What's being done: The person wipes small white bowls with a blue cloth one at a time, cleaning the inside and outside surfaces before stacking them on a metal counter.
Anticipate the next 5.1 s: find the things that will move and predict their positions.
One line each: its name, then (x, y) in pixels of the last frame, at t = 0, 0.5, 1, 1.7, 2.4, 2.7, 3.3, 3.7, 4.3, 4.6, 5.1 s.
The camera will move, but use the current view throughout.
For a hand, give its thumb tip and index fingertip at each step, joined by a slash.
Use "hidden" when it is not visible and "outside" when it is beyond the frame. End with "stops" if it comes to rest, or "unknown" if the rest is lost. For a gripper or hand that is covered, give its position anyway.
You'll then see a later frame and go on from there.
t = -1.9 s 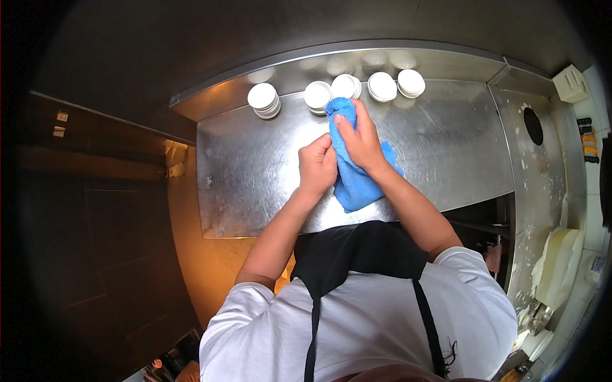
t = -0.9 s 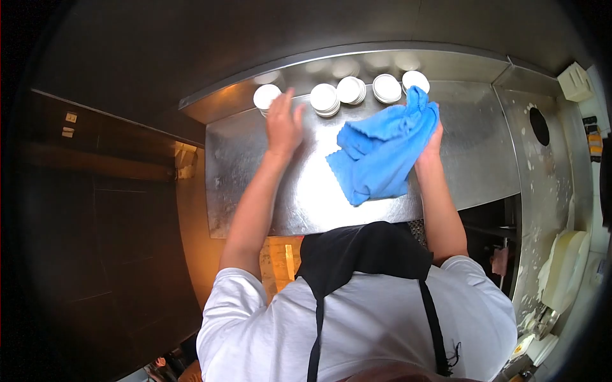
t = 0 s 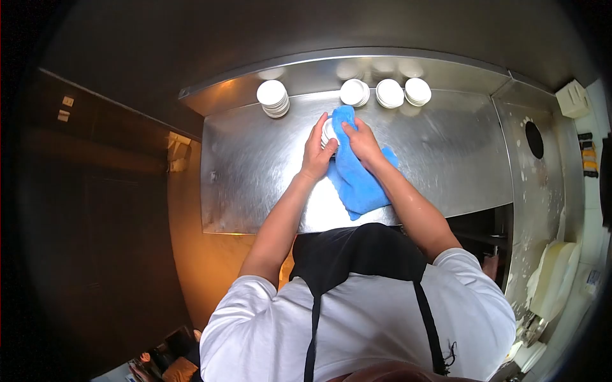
blue cloth: (358, 174) (347, 182) (327, 175) (317, 141) (318, 173) (322, 174) (329, 160) (344, 159) (342, 157) (336, 153) (350, 166)
stack of small white bowls: (330, 135) (314, 158) (289, 164) (248, 177) (278, 162) (289, 164) (286, 163) (284, 167) (278, 167) (279, 165) (295, 158)
small white bowl: hidden hidden (309, 131) (270, 90) stops
small white bowl: hidden hidden hidden hidden hidden hidden (325, 121) (355, 109) (303, 102) stops
left hand: (335, 137)/(328, 117) (307, 130)/(326, 133) (274, 135)/(300, 141) (233, 162)/(253, 158) (267, 138)/(285, 136) (279, 136)/(299, 135) (269, 140)/(293, 143) (263, 147)/(286, 148) (253, 154)/(279, 149) (255, 149)/(281, 145) (274, 138)/(302, 137)
right hand: (343, 123)/(345, 119) (325, 137)/(331, 123) (316, 133)/(317, 117) (285, 84)/(283, 103) (293, 141)/(295, 134) (298, 138)/(299, 131) (325, 116)/(325, 106) (349, 109)/(342, 116) (327, 101)/(336, 104) (360, 133)/(352, 140) (372, 145)/(373, 141)

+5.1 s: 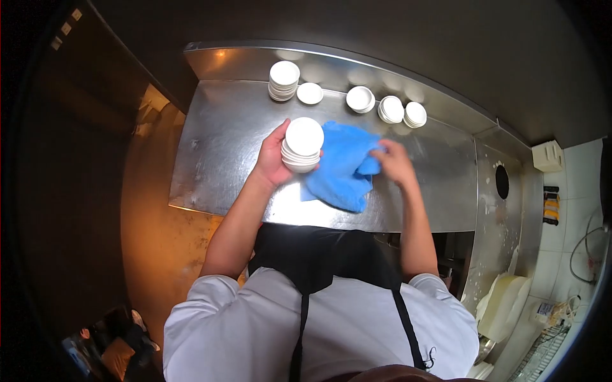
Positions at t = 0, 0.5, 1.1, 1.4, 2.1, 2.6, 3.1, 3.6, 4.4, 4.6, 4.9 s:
blue cloth: (344, 166) (339, 156) (339, 169) (346, 178) (341, 172) (345, 178) (346, 168) (354, 160) (338, 168) (332, 175) (334, 174)
stack of small white bowls: (302, 144) (319, 169) (312, 157) (325, 159) (284, 132) (285, 131) (285, 131) (285, 131) (302, 139) (310, 135) (309, 137)
small white bowl: hidden hidden hidden hidden (344, 136) (347, 129) (350, 122) (310, 90) stops
left hand: (286, 119)/(314, 126) (322, 129)/(341, 141) (316, 120)/(331, 131) (323, 119)/(343, 131) (281, 125)/(274, 115) (337, 124)/(326, 105) (342, 120)/(333, 123) (314, 96)/(319, 99) (291, 122)/(292, 121) (293, 120)/(308, 114) (285, 119)/(308, 116)
right hand: (371, 152)/(371, 149) (339, 165)/(332, 155) (339, 138)/(336, 131) (327, 144)/(328, 120) (349, 126)/(351, 123) (344, 125)/(343, 111) (371, 111)/(367, 121) (400, 116)/(378, 124) (330, 129)/(329, 121) (322, 126)/(328, 114) (327, 128)/(332, 120)

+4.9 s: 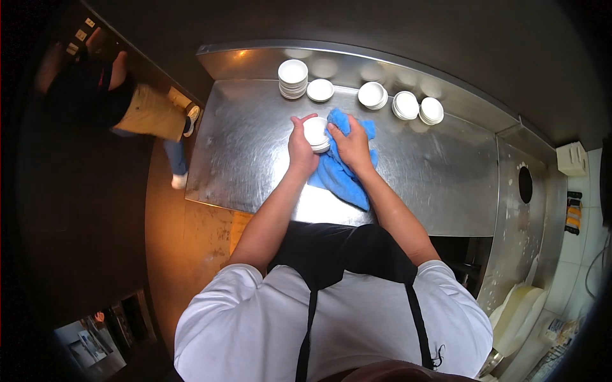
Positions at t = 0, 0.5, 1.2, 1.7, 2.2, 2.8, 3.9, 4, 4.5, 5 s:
blue cloth: (341, 172) (345, 158) (351, 172) (354, 173) (354, 172) (359, 174) (356, 171) (358, 164) (348, 164) (345, 145)
stack of small white bowls: (317, 135) (314, 133) (325, 158) (333, 160) (331, 160) (331, 163) (332, 158) (327, 158) (312, 154) (293, 137)
small white bowl: hidden hidden (341, 129) (340, 137) (339, 132) (341, 135) (345, 129) (342, 128) (330, 100) (321, 88)
left hand: (292, 117)/(317, 113) (302, 108)/(325, 126) (333, 133)/(338, 134) (338, 137)/(341, 138) (336, 136)/(340, 138) (337, 138)/(339, 141) (331, 130)/(342, 131) (325, 127)/(340, 131) (303, 129)/(319, 137) (275, 127)/(299, 121)
right hand: (334, 125)/(340, 117) (319, 154)/(318, 138) (355, 113)/(351, 109) (347, 122)/(343, 108) (346, 128)/(350, 118) (349, 134)/(346, 120) (364, 126)/(360, 113) (376, 123)/(365, 113) (338, 101)/(343, 104) (366, 92)/(353, 87)

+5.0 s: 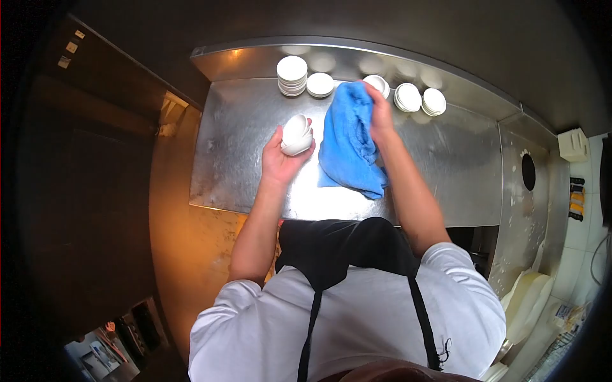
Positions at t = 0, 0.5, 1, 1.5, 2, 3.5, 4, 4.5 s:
blue cloth: (349, 141) (352, 171) (351, 167) (354, 170) (358, 166) (332, 163) (343, 145) (341, 148)
stack of small white bowls: (296, 136) (327, 142) (325, 149) (333, 152) (335, 152) (331, 148) (321, 140) (321, 145)
small white bowl: hidden hidden hidden hidden (343, 117) (313, 84) stops
small white bowl: hidden hidden hidden hidden hidden hidden (314, 113) (353, 101)
left hand: (277, 127)/(301, 119) (314, 109)/(336, 120) (317, 107)/(344, 118) (332, 114)/(349, 122) (332, 116)/(348, 122) (312, 110)/(330, 117) (288, 104)/(311, 110) (296, 105)/(311, 116)
right hand: (368, 86)/(354, 81) (330, 131)/(340, 112) (335, 133)/(334, 110) (350, 122)/(352, 107) (350, 114)/(353, 106) (322, 127)/(333, 105) (357, 92)/(338, 96) (353, 99)/(351, 106)

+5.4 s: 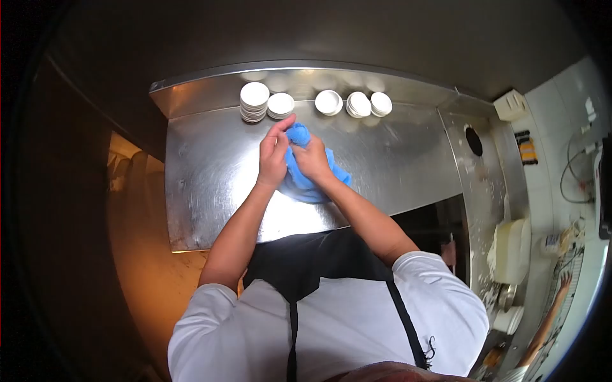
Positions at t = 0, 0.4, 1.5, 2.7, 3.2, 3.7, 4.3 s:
blue cloth: (306, 172) (309, 173) (312, 159) (389, 159) (368, 162) (356, 169) (352, 176)
stack of small white bowls: (329, 103) (329, 103) (329, 103) (324, 103) (341, 142) (343, 141) (330, 164)
left hand: (276, 128)/(295, 118) (306, 138)/(308, 122) (255, 156)/(255, 150) (332, 94)/(314, 100) (339, 140)/(333, 134) (354, 141)/(345, 131) (323, 138)/(333, 137)
right hand: (288, 149)/(288, 131) (306, 130)/(301, 139) (323, 102)/(300, 117) (417, 131)/(406, 132) (370, 130)/(362, 127) (346, 136)/(338, 128) (334, 144)/(330, 136)

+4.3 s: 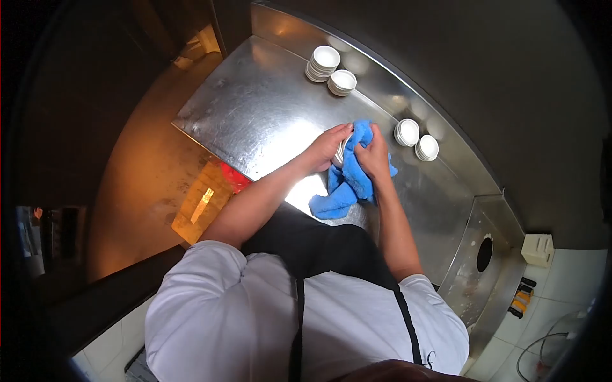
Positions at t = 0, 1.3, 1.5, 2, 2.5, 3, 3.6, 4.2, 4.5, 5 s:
blue cloth: (352, 178) (345, 154) (340, 155) (334, 163) (346, 153) (331, 162) (335, 161) (332, 158) (330, 157) (341, 154)
stack of small white bowls: (341, 152) (310, 131) (305, 124) (316, 134) (318, 128) (314, 126) (317, 133) (307, 116) (313, 118) (320, 123)
small white bowl: hidden hidden hidden hidden hidden hidden (332, 112) (345, 72) stops
small white bowl: hidden hidden hidden hidden hidden hidden hidden hidden (319, 107) (343, 87)
left hand: (351, 124)/(361, 131) (298, 113)/(313, 116) (296, 103)/(312, 109) (321, 101)/(339, 113) (309, 104)/(324, 112) (315, 96)/(331, 108) (316, 97)/(328, 109) (303, 99)/(312, 99) (314, 96)/(323, 102) (305, 89)/(318, 103)
right hand: (357, 139)/(360, 130) (359, 82)/(351, 94) (347, 98)/(337, 101) (329, 117)/(333, 108) (361, 78)/(355, 96) (326, 116)/(329, 107) (341, 104)/(346, 118) (324, 114)/(322, 110) (327, 113)/(330, 101) (351, 95)/(354, 103)

